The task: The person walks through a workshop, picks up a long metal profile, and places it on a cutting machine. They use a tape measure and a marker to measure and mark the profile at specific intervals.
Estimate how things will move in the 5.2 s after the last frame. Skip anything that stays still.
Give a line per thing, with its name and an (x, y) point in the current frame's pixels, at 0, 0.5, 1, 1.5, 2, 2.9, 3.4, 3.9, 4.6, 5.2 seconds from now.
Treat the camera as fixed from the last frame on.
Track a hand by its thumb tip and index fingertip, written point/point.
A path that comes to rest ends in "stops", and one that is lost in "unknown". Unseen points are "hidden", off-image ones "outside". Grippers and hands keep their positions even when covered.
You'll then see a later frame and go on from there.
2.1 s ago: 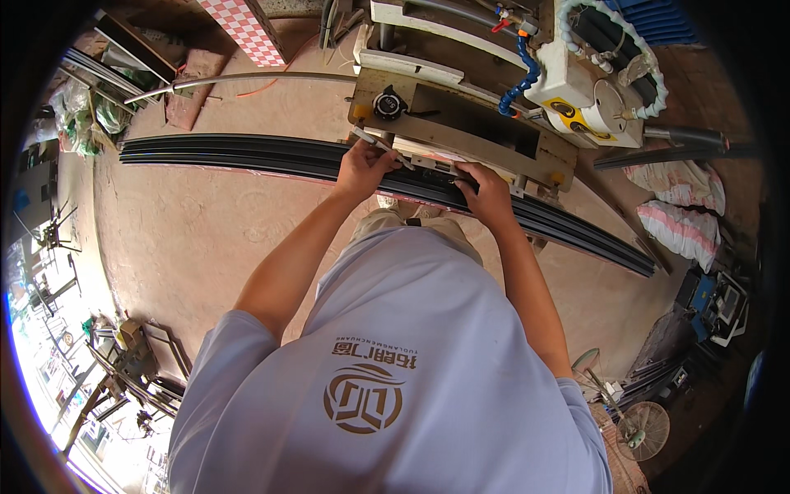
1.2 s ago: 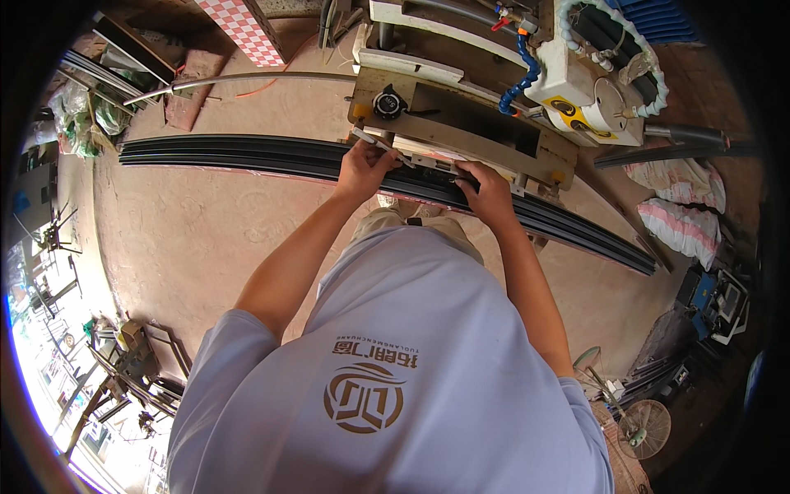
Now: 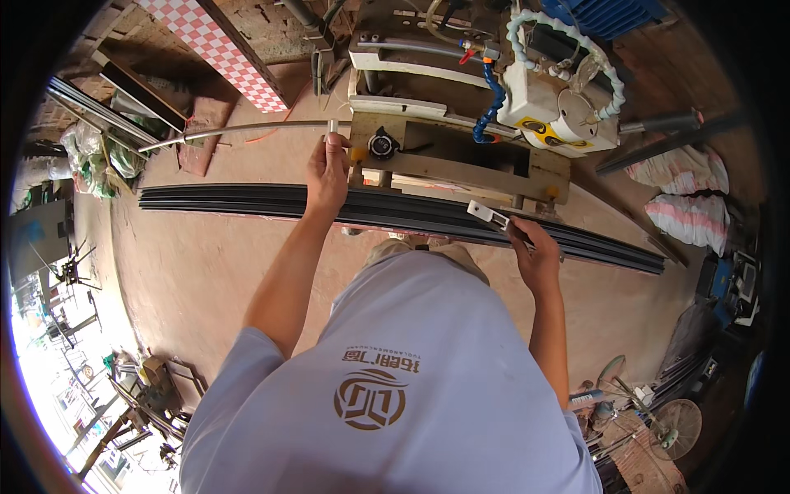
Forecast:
silver metal lock body: (499, 222) (502, 241) (513, 230) (549, 244) (548, 246) (535, 230) (509, 229) (530, 261) (497, 318) (436, 370)
black and silver tape measure: (381, 144) (381, 144) (381, 144) (381, 144) (381, 144) (381, 144) (381, 144) (381, 144) (363, 144) (426, 282)
slim white marker: (333, 133) (473, 208) (481, 227) (439, 176) (444, 194) (482, 231) (439, 231) hidden hidden hidden
left hand: (334, 135)/(351, 149) (471, 218)/(473, 203) (489, 243)/(486, 230) (382, 109)/(389, 127) (375, 124)/(384, 145) (486, 253)/(493, 226) (456, 239)/(434, 240) (403, 155)/(379, 126) (371, 157)/(359, 125) (421, 291)/(439, 272)
right hand: (513, 235)/(515, 220) (523, 250)/(518, 225) (532, 247)/(517, 218) (555, 258)/(543, 224) (551, 261)/(541, 229) (545, 248)/(526, 221) (518, 245)/(505, 218) (541, 266)/(538, 250) (510, 315)/(508, 309) (441, 379)/(440, 372)

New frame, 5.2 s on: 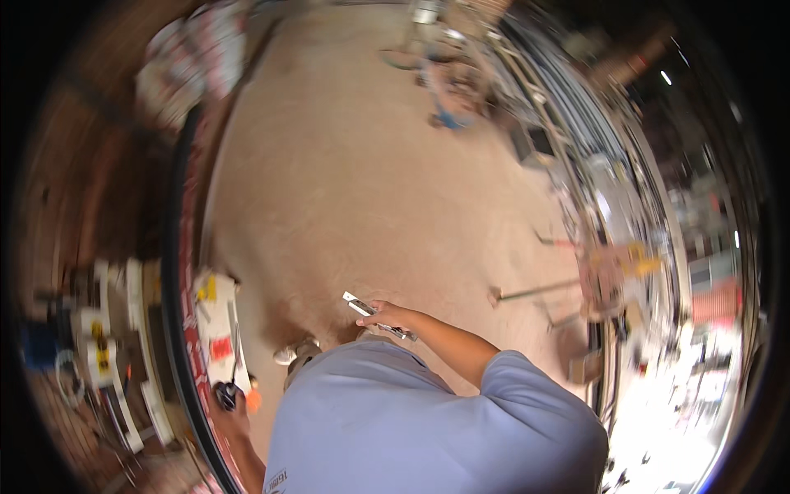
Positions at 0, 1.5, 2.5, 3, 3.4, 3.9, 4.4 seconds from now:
silver metal lock body: (373, 315) (507, 355) (570, 197) (563, 194) (572, 189) (577, 194) (577, 194)
black and silver tape measure: (226, 395) (486, 200) (499, 134) (517, 133) (550, 130) (573, 137) (566, 146)
left hand: (238, 395)/(219, 384) (475, 210)/(470, 192) (494, 143)/(485, 138) (514, 141)/(504, 134) (545, 137)/(542, 129) (568, 144)/(569, 134) (561, 152)/(564, 144)
right hand: (359, 323)/(364, 316) (501, 348)/(503, 360) (566, 202)/(573, 202) (563, 198)/(565, 197) (567, 192)/(574, 191) (571, 220)/(575, 224) (556, 214)/(559, 220)

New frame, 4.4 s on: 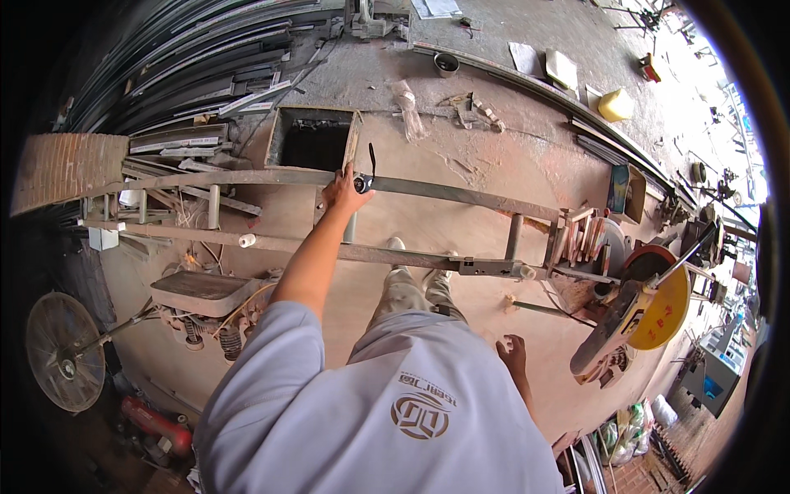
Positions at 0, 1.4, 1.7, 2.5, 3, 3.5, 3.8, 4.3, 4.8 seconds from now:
left hand: (371, 194)/(349, 163) (415, 195)/(420, 187) (416, 190)/(421, 187) (401, 228)/(396, 230) (475, 341)/(480, 339) (480, 342)/(482, 331) (513, 361)/(512, 352) (519, 434)/(520, 431) (529, 437)/(530, 432)
right hand: (497, 345)/(505, 337) (494, 369)/(501, 363) (494, 366)/(501, 360) (483, 341)/(490, 335) (455, 396)/(456, 389) (391, 429)/(395, 425) (377, 413)/(381, 408) (414, 447)/(415, 445) (409, 462)/(398, 459)

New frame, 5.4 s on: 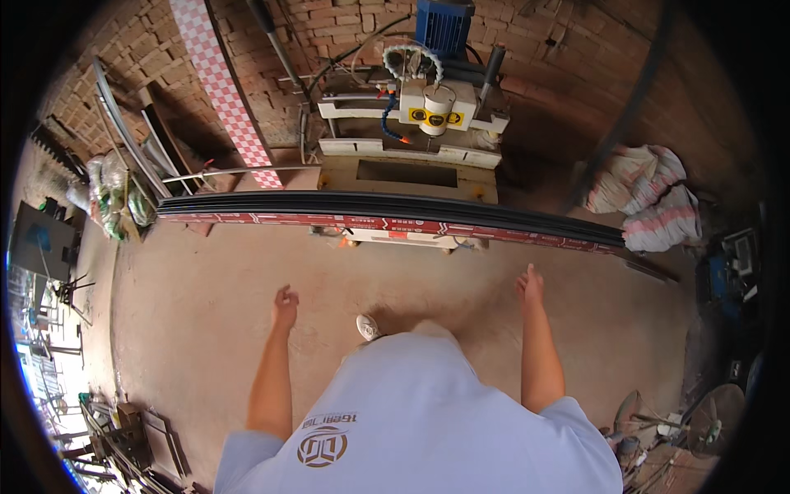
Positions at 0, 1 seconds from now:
left hand: (295, 295)/(289, 287) (280, 220)/(278, 235)
right hand: (530, 265)/(533, 269) (538, 240)/(542, 252)

